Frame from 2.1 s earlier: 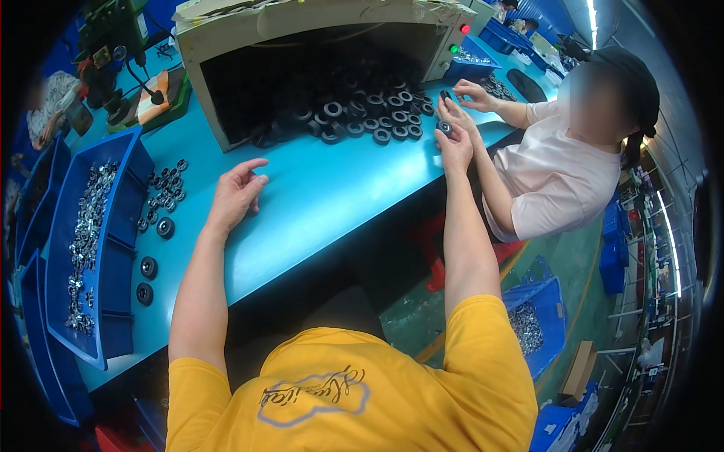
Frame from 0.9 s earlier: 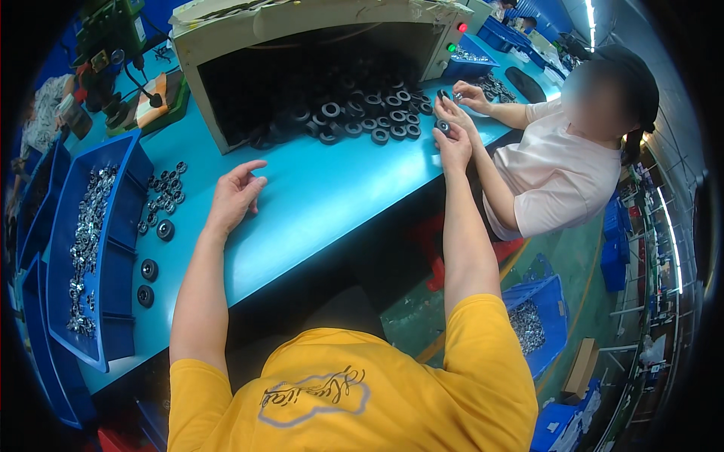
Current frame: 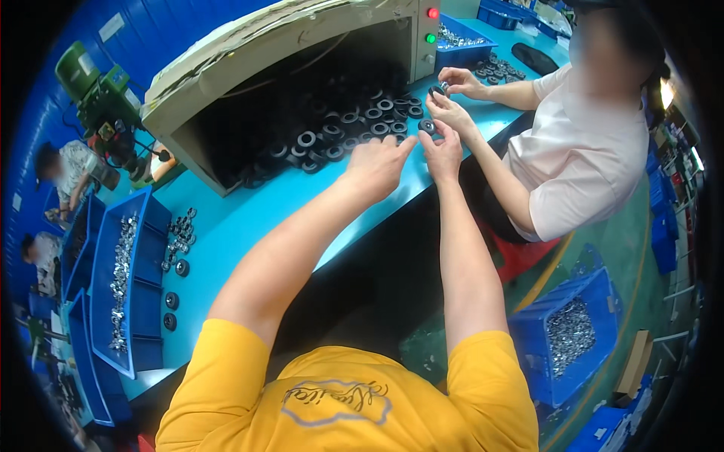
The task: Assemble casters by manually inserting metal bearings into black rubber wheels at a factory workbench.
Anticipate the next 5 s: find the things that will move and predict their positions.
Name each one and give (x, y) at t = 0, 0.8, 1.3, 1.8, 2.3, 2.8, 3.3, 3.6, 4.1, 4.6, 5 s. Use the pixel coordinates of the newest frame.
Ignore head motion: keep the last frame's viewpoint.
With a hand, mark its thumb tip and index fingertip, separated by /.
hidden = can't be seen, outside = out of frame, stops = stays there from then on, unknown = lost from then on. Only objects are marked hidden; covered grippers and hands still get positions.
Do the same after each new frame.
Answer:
left hand: (391, 163)/(411, 141) (406, 160)/(419, 143) (370, 234)/(381, 222) (372, 237)/(380, 226) (371, 237)/(380, 226) (371, 236)/(380, 226) (370, 234)/(378, 224) (368, 231)/(376, 221) stops
right hand: (419, 135)/(434, 123) (418, 134)/(431, 122) (421, 133)/(433, 122) (420, 134)/(434, 124) (419, 138)/(434, 126) (421, 140)/(434, 129) (435, 102)/(438, 99) (431, 98)/(431, 96) (434, 87)/(437, 89) (442, 93)/(440, 82) (439, 91)/(436, 86)

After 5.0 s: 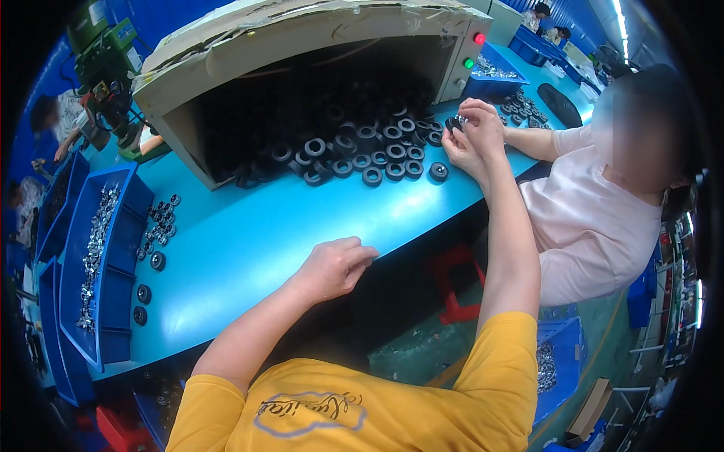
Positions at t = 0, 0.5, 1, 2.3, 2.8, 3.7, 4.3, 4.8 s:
left hand: (363, 262)/(372, 257) (364, 262)/(373, 257) (363, 261)/(371, 256) (308, 282)/(319, 270) (312, 281)/(323, 273) unknown
right hand: (465, 122)/(463, 116) (460, 129)/(461, 119) (479, 130)/(477, 127) (427, 178)/(448, 161) (432, 178)/(451, 169) (427, 179)/(448, 170) (427, 179)/(449, 172) (432, 174)/(454, 167)

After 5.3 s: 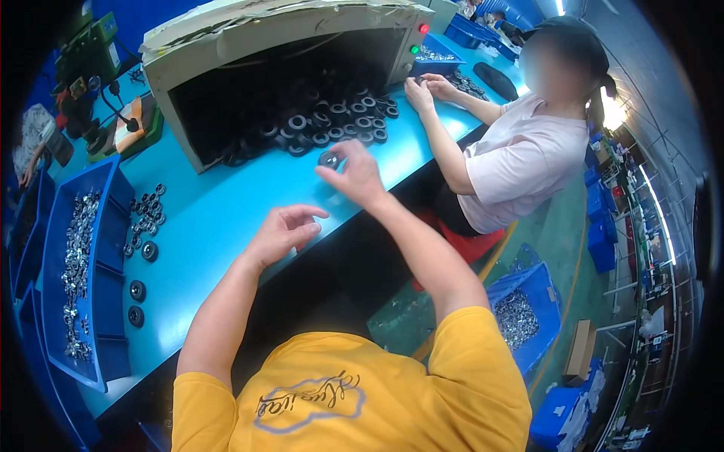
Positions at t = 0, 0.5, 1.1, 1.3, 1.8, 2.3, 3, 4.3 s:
black rubber wheel with metal bearing: (329, 160) (411, 149) (345, 156) (321, 164) stops
right hand: (322, 171)/(335, 155) (401, 152)/(416, 143) (332, 165)/(348, 150) (311, 174)/(326, 159) (311, 178)/(325, 162) (320, 175)/(328, 158) (325, 173)/(328, 154) (315, 171)/(327, 158)

